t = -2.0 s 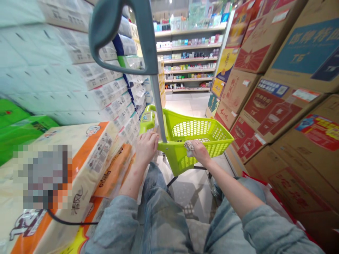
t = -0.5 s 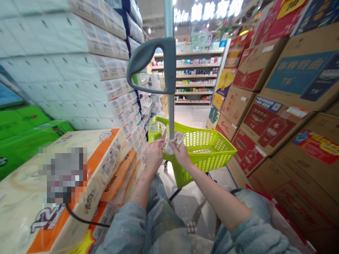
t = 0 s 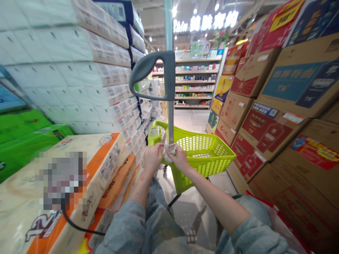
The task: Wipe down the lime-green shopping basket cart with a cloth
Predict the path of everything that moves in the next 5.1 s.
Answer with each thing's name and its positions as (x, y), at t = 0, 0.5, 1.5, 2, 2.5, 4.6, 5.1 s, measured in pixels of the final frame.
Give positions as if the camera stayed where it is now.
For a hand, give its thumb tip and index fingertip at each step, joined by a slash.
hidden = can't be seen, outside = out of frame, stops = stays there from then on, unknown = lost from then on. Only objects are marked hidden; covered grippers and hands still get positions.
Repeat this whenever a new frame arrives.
lime-green shopping basket cart: (191, 150) (191, 149) (194, 147) (196, 145) (196, 144) (190, 143) (189, 142)
crumpled whitish cloth: (171, 150) (170, 132) (196, 124) (193, 148) (204, 149) hidden (200, 159)
left hand: (160, 148)/(163, 146) (160, 148)/(162, 146) (184, 150)/(186, 149) (187, 152)/(188, 148) (190, 151)/(190, 147) (195, 151)/(191, 157) (196, 150)/(193, 147)
right hand: (166, 150)/(169, 150) (166, 133)/(169, 133) (192, 122)/(194, 119) (191, 147)/(192, 142) (199, 146)/(196, 150) unknown

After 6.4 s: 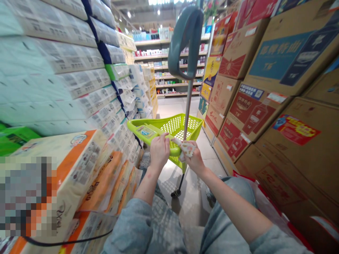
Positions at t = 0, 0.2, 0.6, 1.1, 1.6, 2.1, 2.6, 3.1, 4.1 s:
lime-green shopping basket cart: (169, 134) (169, 134) (170, 134) (170, 134) (172, 134) (173, 134) (176, 137) (177, 139) (179, 138)
crumpled whitish cloth: (186, 148) (180, 145) (186, 143) (184, 146) (189, 144) (180, 149) (193, 140) (184, 135) (192, 126)
left hand: (167, 138)/(168, 134) (169, 138)/(170, 134) (173, 141)/(174, 137) (173, 143)/(174, 146) (166, 138)/(167, 134) (169, 139)/(169, 133) (168, 136)/(171, 135) (172, 138)/(171, 135) (177, 141)/(174, 133)
right hand: (183, 150)/(178, 145) (176, 145)/(174, 147) (181, 141)/(179, 145) (179, 147)/(181, 149) (191, 143)/(187, 150) (179, 150)/(180, 146) (193, 139)/(196, 145) (182, 133)/(185, 141) (190, 125)/(190, 133)

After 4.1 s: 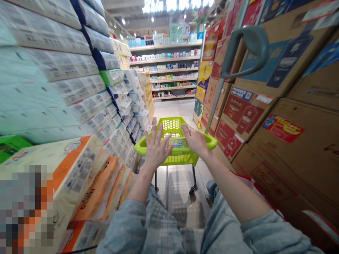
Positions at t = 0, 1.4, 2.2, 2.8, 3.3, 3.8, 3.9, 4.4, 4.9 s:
lime-green shopping basket cart: (175, 141) (178, 141) (180, 139) (181, 140) (183, 140) (179, 138) stops
crumpled whitish cloth: (186, 129) (187, 147) (182, 136) (186, 138) (191, 137) (184, 140) (179, 147) (177, 148) (174, 148)
left hand: (172, 145)/(170, 137) (165, 144)/(162, 152) (170, 145)/(167, 153) (172, 147)/(171, 155) (167, 144)/(171, 152) (168, 142)/(171, 139) (164, 142)/(168, 135) (150, 143)/(163, 134) (152, 143)/(164, 133)
right hand: (184, 128)/(185, 136) (186, 153)/(185, 143) (181, 133)/(185, 138) (187, 138)/(187, 141) (192, 137)/(193, 140) (184, 144)/(181, 141) (179, 148)/(179, 145) (179, 149)/(178, 150) (177, 147)/(176, 148)

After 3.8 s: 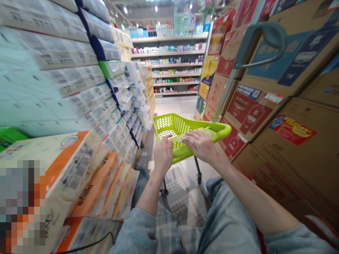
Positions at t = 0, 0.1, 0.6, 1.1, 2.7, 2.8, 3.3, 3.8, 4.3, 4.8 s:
crumpled whitish cloth: (186, 139) (180, 145) (178, 147) (176, 146) (192, 147) (195, 147) (205, 146) (206, 129) (197, 137) (198, 122)
left hand: (169, 140)/(173, 136) (165, 140)/(169, 133) (151, 141)/(164, 131) (152, 141)/(166, 131) (182, 143)/(191, 139) (184, 144)/(194, 140) (189, 143)/(194, 142) (196, 148)/(196, 150) (197, 149)/(196, 152) (201, 155)/(198, 154)
right hand: (187, 142)/(183, 139) (181, 146)/(181, 144) (181, 148)/(179, 149) (179, 146)/(177, 147) (194, 149)/(193, 143) (197, 144)/(198, 146) (207, 141)/(210, 149) (206, 119)/(200, 124) (200, 137)/(199, 137) (198, 124)/(199, 125)

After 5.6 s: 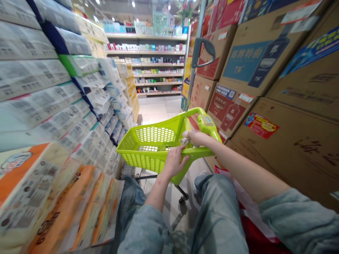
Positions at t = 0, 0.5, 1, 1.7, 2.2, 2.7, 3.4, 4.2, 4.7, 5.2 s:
crumpled whitish cloth: (185, 139) (189, 146) (187, 146) (198, 144) (198, 154) (196, 159) (194, 163) (179, 164) (190, 153) (173, 158)
left hand: (187, 156)/(185, 148) (176, 154)/(172, 152) (180, 154)/(177, 149) (178, 154)/(177, 151) (181, 153)/(179, 150) (179, 153)/(182, 147) (174, 155)/(177, 146) (167, 162)/(168, 153) (168, 163)/(169, 152) (170, 165)/(170, 156)
right hand: (189, 142)/(186, 141) (195, 149)/(192, 141) (191, 154)/(188, 142) (200, 153)/(197, 149) (198, 155)/(197, 150) (193, 160)/(194, 157) (193, 164)/(196, 159) (183, 165)/(181, 162) (191, 153)/(191, 151) (174, 157)/(171, 159)

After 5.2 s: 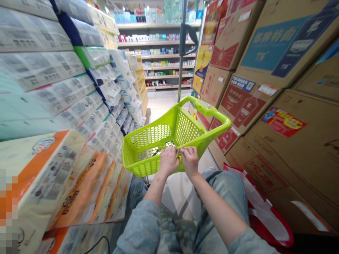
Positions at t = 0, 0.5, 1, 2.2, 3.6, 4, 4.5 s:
lime-green shopping basket cart: (172, 141) (172, 141) (172, 141) (173, 139) (175, 140) (176, 140) (181, 140)
crumpled whitish cloth: (181, 151) (194, 138) (168, 151) (163, 155) (171, 156) (147, 167) (149, 167)
left hand: (177, 157)/(178, 149) (167, 157)/(167, 148) (162, 161)/(162, 157) (160, 160)/(158, 155) (171, 155)/(170, 152) (146, 165)/(146, 162) (145, 164)/(146, 161)
right hand: (182, 150)/(179, 151) (198, 140)/(196, 135) (170, 153)/(168, 146) (166, 158)/(163, 151) (187, 142)/(196, 143) (187, 142)/(196, 143) (192, 142)/(201, 143)

